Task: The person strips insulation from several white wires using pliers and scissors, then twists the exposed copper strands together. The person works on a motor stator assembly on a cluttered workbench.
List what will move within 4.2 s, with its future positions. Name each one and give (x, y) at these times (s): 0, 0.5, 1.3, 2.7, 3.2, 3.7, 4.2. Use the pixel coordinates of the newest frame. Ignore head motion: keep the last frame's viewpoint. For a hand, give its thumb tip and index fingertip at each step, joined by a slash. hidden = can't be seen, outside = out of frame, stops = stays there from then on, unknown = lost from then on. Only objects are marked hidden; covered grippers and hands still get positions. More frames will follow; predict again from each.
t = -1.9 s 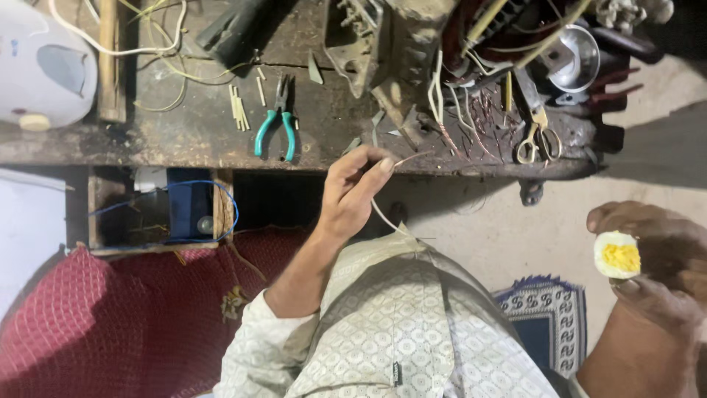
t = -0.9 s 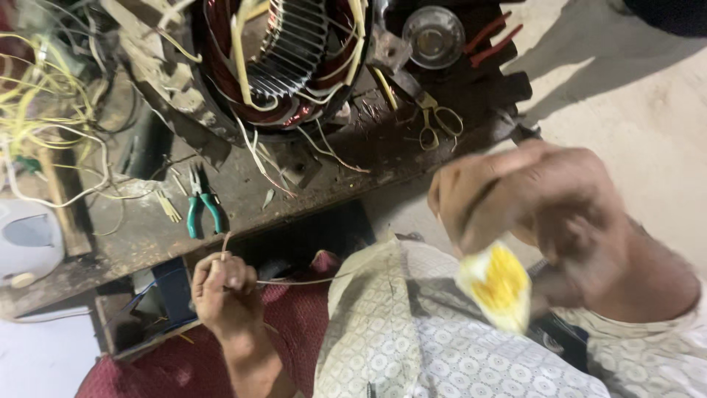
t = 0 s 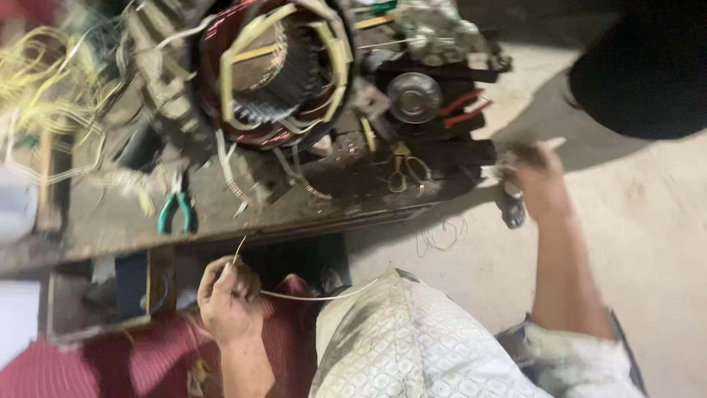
white wire with stripped copper tip: (282, 296) (254, 278) (223, 242) (239, 225) (234, 223) (238, 225) (248, 226)
pair of white-sleeved stator leads: (226, 164) (226, 164) (213, 166) (229, 157) (223, 155) (226, 157) (234, 158)
left hand: (227, 267)/(232, 260) (221, 239)/(224, 238) (233, 194)/(239, 186) (245, 180)/(251, 176) (248, 182)/(256, 177) (242, 181)/(252, 177) (248, 182)/(260, 177)
right hand: (498, 153)/(496, 126) (413, 323)/(411, 313) (239, 191)/(230, 180) (258, 189)/(264, 184) (247, 183)/(248, 174) (241, 201)/(245, 178) (262, 199)/(272, 193)

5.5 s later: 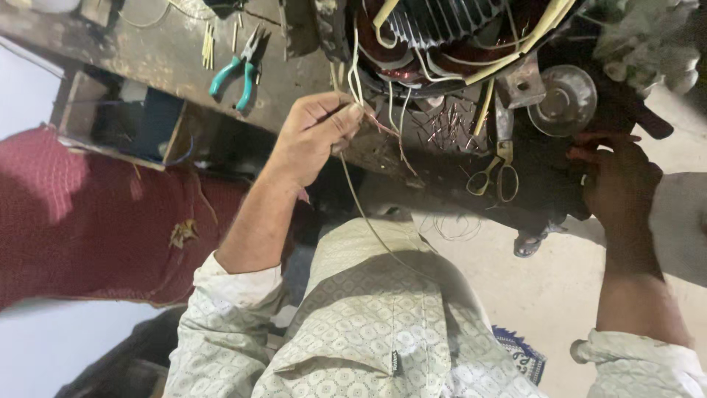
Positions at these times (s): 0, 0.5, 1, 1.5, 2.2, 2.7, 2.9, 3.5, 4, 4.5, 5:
red-handled pliers: (591, 139) (597, 207) (458, 238) (406, 182) (410, 179) (397, 197) (421, 195) (413, 183) (417, 182) (400, 194) (430, 192)
white wire with stripped copper tip: (351, 188) (331, 200) (308, 192) (298, 202) (308, 202) (316, 191) (313, 197) (319, 194) (324, 196) (329, 196) (321, 194)
left hand: (358, 109)/(368, 119) (348, 105)/(361, 114) (351, 112)/(365, 122) (353, 116)/(358, 129) (358, 117)/(364, 127) (361, 116)/(366, 125) (360, 120)/(367, 128) (361, 118)/(369, 125) stops
right hand: (588, 151)/(569, 153) (622, 192)/(640, 177) (435, 243)/(455, 229) (430, 212)/(438, 185) (441, 210)/(442, 187) (412, 243)/(418, 260) (426, 237)/(446, 215) (429, 216)/(442, 195) (433, 213)/(443, 199) (408, 241)/(397, 234) (430, 236)/(452, 212)

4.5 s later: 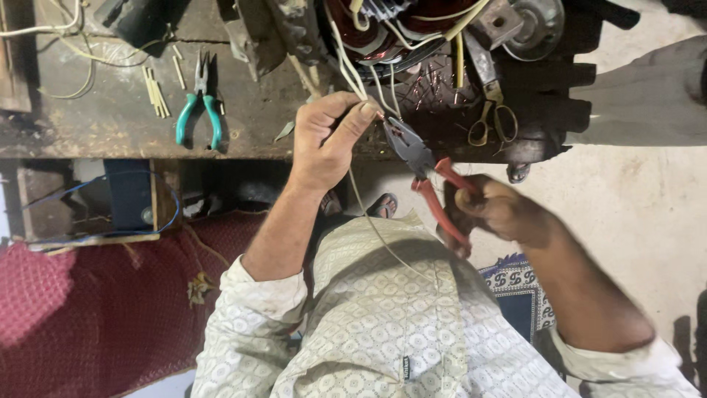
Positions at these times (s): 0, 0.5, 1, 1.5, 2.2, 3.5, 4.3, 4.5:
red-handled pliers: (428, 171) (461, 160) (449, 158) (440, 159) (459, 179) (431, 179) stops
right hand: (451, 214)/(433, 211) (468, 200)/(484, 170) (461, 194)/(475, 164) (462, 190)/(465, 165) (460, 217)/(472, 171) (454, 220)/(432, 215) (451, 217)/(441, 235) (450, 216)/(440, 227)

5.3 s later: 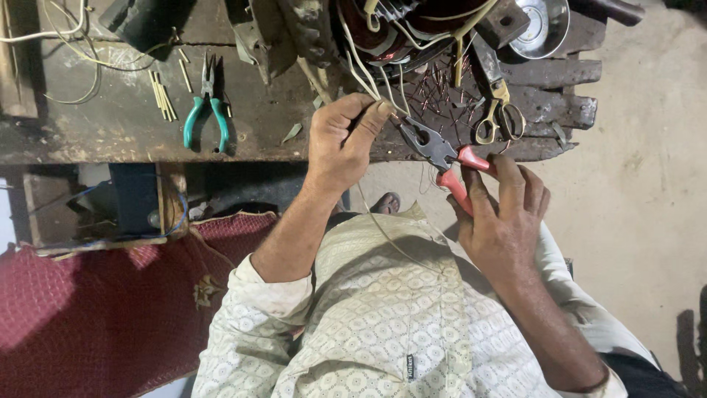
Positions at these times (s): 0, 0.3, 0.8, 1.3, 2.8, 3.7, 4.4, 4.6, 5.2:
red-handled pliers: (450, 161) (447, 164) (444, 174) (477, 166) (429, 131) (433, 135) (468, 147) (482, 142) (480, 161)
white wire with stripped copper tip: (366, 203) (366, 204) (370, 201) (364, 192) (384, 175) (363, 198) (373, 185) (394, 185) (350, 211)
left hand: (387, 106)/(387, 117) (383, 108)/(386, 116) (384, 110)/(387, 119) (392, 105)/(402, 102) (386, 97)/(398, 96) (397, 98)/(402, 106) (379, 115)/(376, 119) (378, 110)/(383, 110) (385, 105)/(375, 114)
right hand: (461, 205)/(471, 169) (457, 197)/(468, 171) (460, 216)/(480, 216) (477, 208)/(473, 185) (421, 145)/(442, 144) (421, 168)/(435, 166) (475, 181)/(463, 176) (488, 170)/(459, 164) (489, 193)/(477, 170)

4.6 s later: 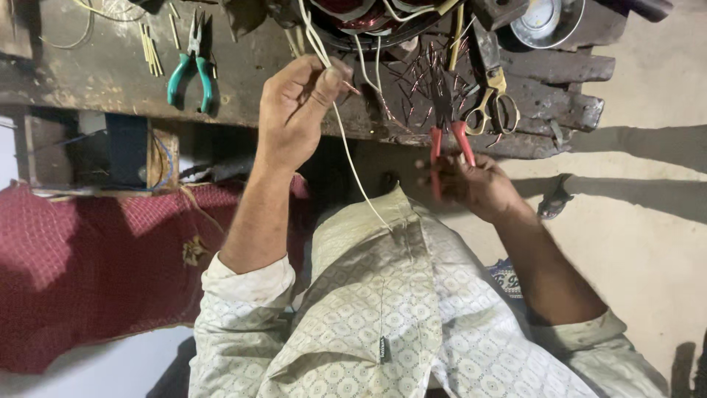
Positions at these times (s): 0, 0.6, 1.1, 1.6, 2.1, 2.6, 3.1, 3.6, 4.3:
red-handled pliers: (446, 124) (443, 145) (425, 138) (427, 143) (451, 142) (438, 130) (428, 134) (466, 76) (457, 77)
white wire with stripped copper tip: (348, 157) (302, 179) (278, 187) (268, 193) (296, 166) (295, 173) (316, 164) (339, 171) (376, 136)
pair of white-sleeved stator leads: (316, 44) (319, 38) (325, 36) (323, 38) (329, 38) (327, 33) (328, 32) (316, 33) (313, 30)
left hand: (334, 76)/(345, 78) (344, 73)/(338, 82) (348, 77)/(333, 77) (346, 77)/(328, 76) (357, 74)/(338, 79) (356, 72)/(340, 76) (358, 69)/(354, 70) (356, 79)/(339, 61) (341, 56)/(354, 60)
right hand: (458, 157)/(433, 148) (458, 182)/(452, 156) (435, 170)/(436, 146) (441, 175)/(442, 156) (476, 180)/(459, 177) (451, 163)/(452, 144) (463, 156)/(452, 177) (474, 110)/(479, 81) (377, 146)/(374, 106)

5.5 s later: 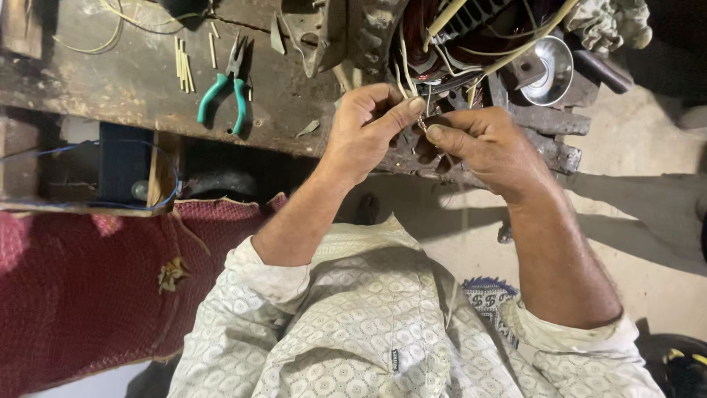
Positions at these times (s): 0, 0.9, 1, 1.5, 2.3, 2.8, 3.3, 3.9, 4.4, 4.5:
white wire with stripped copper tip: (462, 199) (465, 234) (463, 234) (462, 230) (477, 232) (475, 240) (465, 241) (438, 210) (435, 194) (438, 190)
pair of white-sleeved stator leads: (405, 77) (408, 91) (407, 91) (406, 95) (406, 90) hidden hidden (387, 87) (391, 83) (394, 81)
left hand: (418, 105)/(413, 118) (424, 126)/(432, 127) (424, 125)/(432, 127) (423, 131)/(433, 130) (428, 120)/(434, 124) unknown
right hand: (431, 135)/(425, 137) (447, 142)/(441, 158) (441, 145)/(442, 161) (439, 144)/(434, 158) (440, 155)/(440, 160) (445, 165)/(442, 179) (433, 181)/(432, 169) (456, 266)/(456, 263) (465, 266)/(463, 263) (467, 268)/(465, 263)

